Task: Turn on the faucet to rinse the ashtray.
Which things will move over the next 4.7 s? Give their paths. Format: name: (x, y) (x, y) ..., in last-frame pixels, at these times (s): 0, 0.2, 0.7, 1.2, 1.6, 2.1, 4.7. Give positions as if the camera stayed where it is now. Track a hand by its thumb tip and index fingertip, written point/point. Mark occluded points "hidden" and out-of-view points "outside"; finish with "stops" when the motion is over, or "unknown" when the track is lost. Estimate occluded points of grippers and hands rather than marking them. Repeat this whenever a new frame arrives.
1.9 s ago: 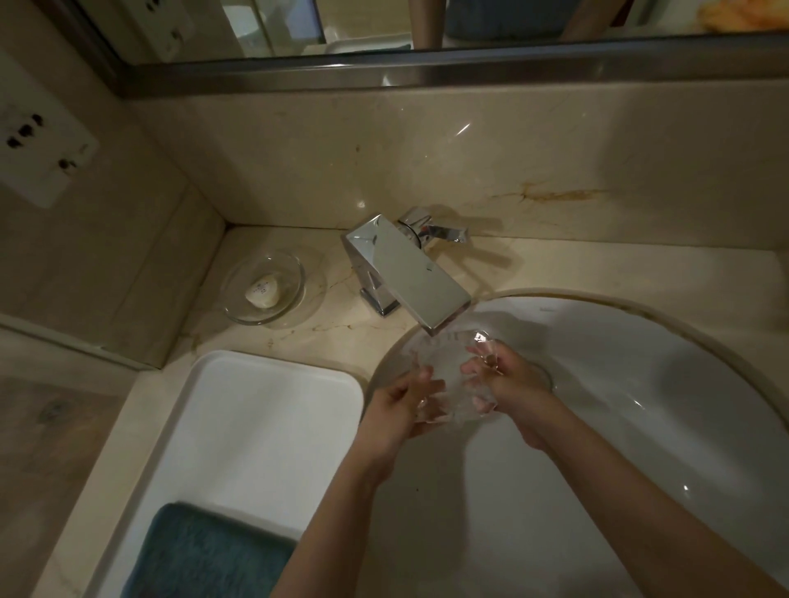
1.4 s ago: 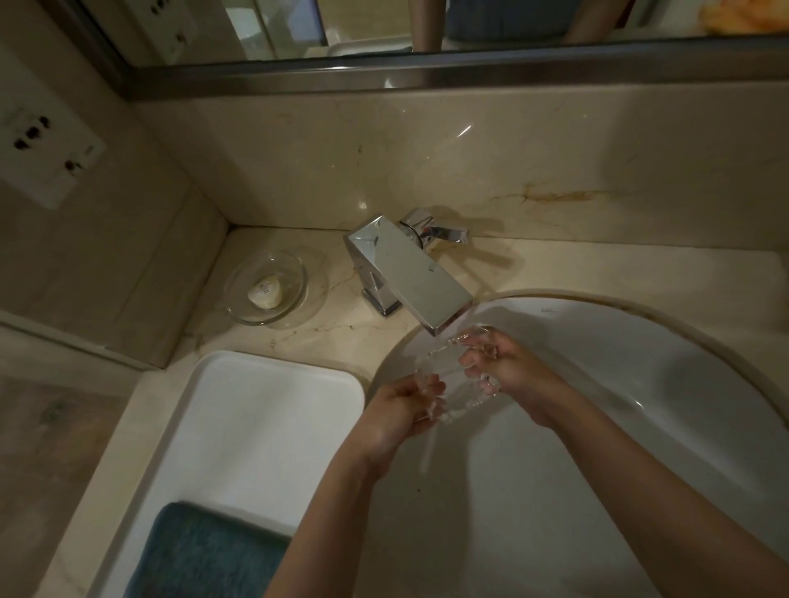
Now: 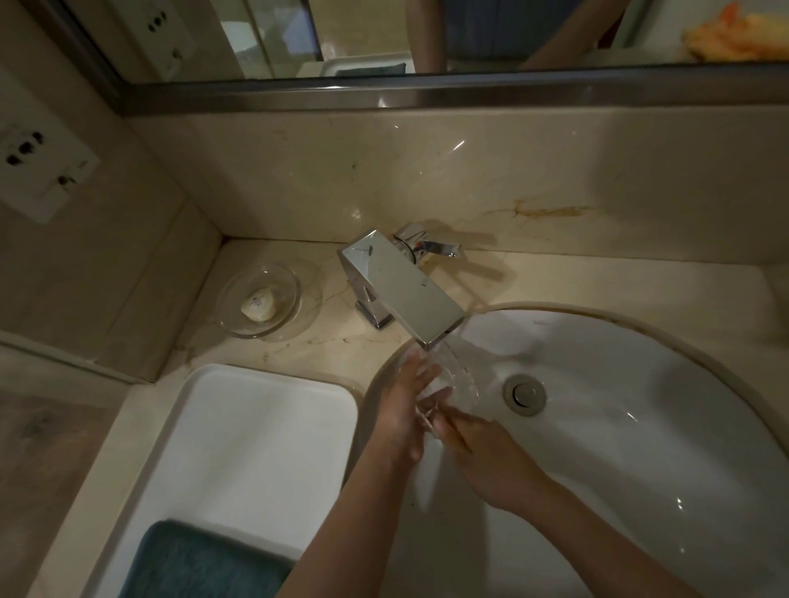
clear glass ashtray: (444, 387) (443, 394) (454, 385) (458, 383) (451, 380) (459, 375) (466, 392)
left hand: (422, 350)/(440, 356) (436, 346)/(453, 374) (423, 347)/(453, 356) (422, 345)/(454, 353) (430, 342)/(465, 351) (423, 346)/(460, 354) (434, 384)/(458, 370)
right hand: (435, 414)/(419, 416) (460, 375)/(450, 372) (440, 255)/(432, 266) (445, 248)/(431, 238) (462, 331)/(454, 318) (431, 383)/(431, 349) (456, 364)/(480, 350)

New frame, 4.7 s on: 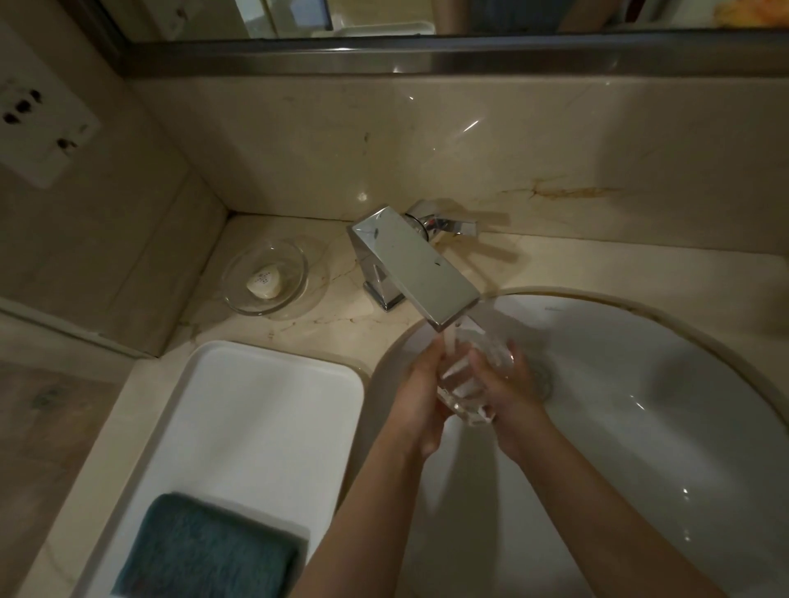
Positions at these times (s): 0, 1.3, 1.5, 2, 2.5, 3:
left hand: (441, 367)/(466, 354) (446, 342)/(464, 343) (461, 366)/(473, 337) (448, 328)/(472, 334) (471, 344)/(488, 345) (440, 340)/(461, 339)
right hand: (465, 348)/(489, 335) (458, 346)/(463, 341) (466, 345)/(473, 340) (471, 326)/(472, 312) (454, 403)/(444, 380) (442, 407)/(441, 371)

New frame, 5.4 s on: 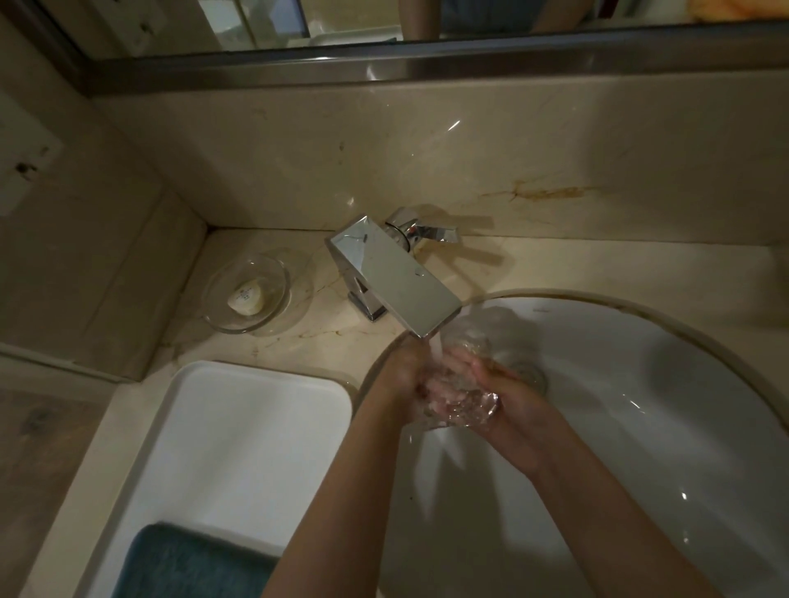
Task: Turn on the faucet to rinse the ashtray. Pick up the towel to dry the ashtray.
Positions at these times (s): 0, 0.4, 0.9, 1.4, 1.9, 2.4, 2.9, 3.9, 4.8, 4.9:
clear glass ashtray: (459, 395) (475, 374) (451, 382) (459, 371) (458, 380) (472, 373) (465, 393) (545, 461) (516, 501) (530, 445)
left hand: (437, 339)/(459, 359) (425, 342)/(464, 390) (438, 390)/(450, 344) (429, 346)/(444, 339) (442, 370)/(453, 351) (460, 383)/(477, 342) (456, 411)/(468, 350) (430, 457)/(497, 411) (232, 534)/(203, 436) (206, 546)/(195, 466)
right hand: (472, 367)/(441, 354) (459, 373)/(458, 369) (469, 431)/(435, 371) (431, 392)/(441, 361) (474, 294)/(465, 273) (447, 256)/(427, 260) (458, 286)/(451, 244) (542, 434)/(507, 417) (551, 478)/(482, 454) (551, 461)/(507, 412)

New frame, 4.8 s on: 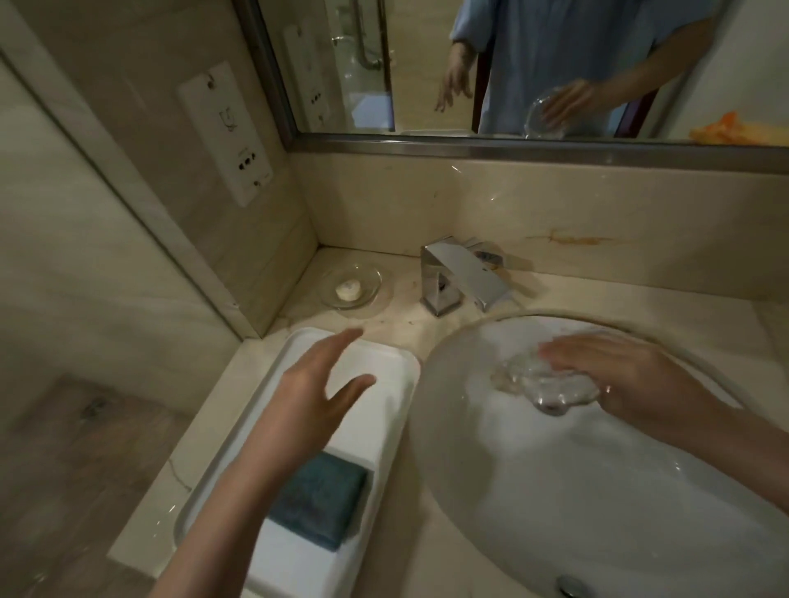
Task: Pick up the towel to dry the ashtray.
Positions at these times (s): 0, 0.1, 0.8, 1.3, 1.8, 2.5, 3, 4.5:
clear glass ashtray: (546, 381) (556, 349) (496, 428) (469, 425) (508, 404) (509, 375) (478, 374) (493, 378)
teal towel: (318, 496) (318, 496) (312, 483) (430, 376) (473, 364) (494, 364) (460, 470) (459, 485)
left hand: (376, 377)/(368, 319) (343, 402)/(341, 355) (311, 476)/(303, 468) (427, 392)/(437, 364) (471, 376)/(469, 361) (504, 402)/(544, 372) (477, 421)/(497, 424) (489, 435)/(499, 443)
right hand: (568, 366)/(526, 352) (568, 352)/(543, 334) (503, 407)/(481, 393) (486, 375)/(448, 361) (527, 361)/(472, 348) (555, 336)/(472, 327) (491, 371)/(469, 325) (489, 401)/(485, 325)

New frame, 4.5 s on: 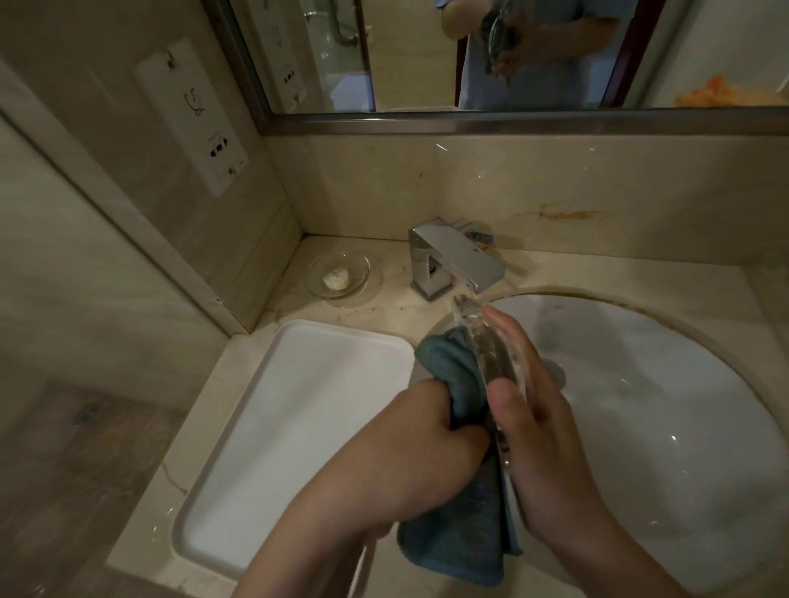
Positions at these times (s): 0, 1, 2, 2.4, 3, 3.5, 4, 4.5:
clear glass ashtray: (491, 364) (517, 444) (498, 437) (491, 439) (521, 402) (507, 383) (495, 382) (554, 344)
teal towel: (460, 475) (474, 366) (454, 395) (450, 374) (441, 434) (445, 412) (458, 409) (480, 439)
left hand: (489, 422)/(500, 429) (446, 400)/(485, 318) (416, 444)/(443, 377) (422, 389)/(459, 300) (440, 439)/(475, 406) (460, 436)/(495, 366) (449, 425)/(454, 381) (463, 433)/(482, 394)
right hand: (488, 388)/(479, 308) (510, 457)/(455, 374) (479, 429)/(433, 386) (472, 467)/(439, 387) (489, 388)/(478, 359) (501, 377)/(469, 335) (497, 409)/(462, 338) (548, 372)/(582, 285)

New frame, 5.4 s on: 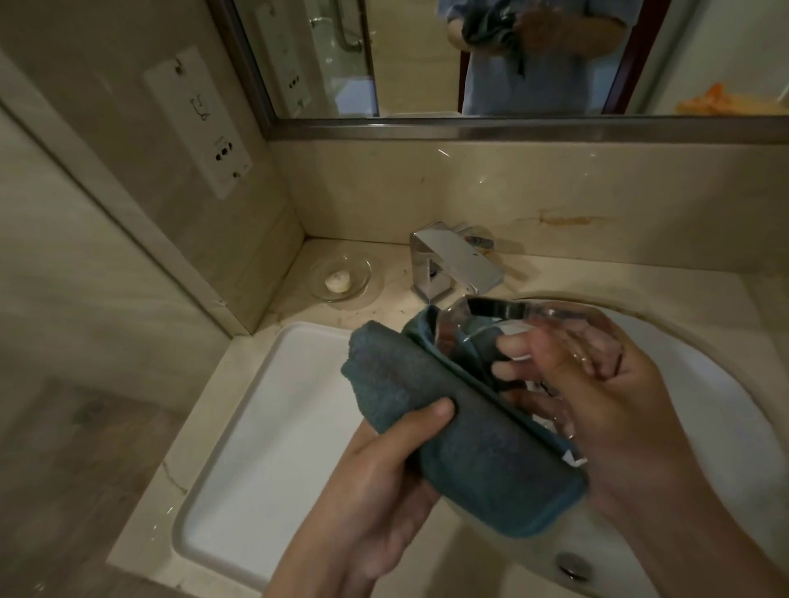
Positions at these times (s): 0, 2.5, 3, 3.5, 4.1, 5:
clear glass ashtray: (528, 367) hidden hidden (530, 408) (539, 423) (508, 335)
teal towel: (466, 425) hidden hidden (452, 407) (448, 430) (529, 399)

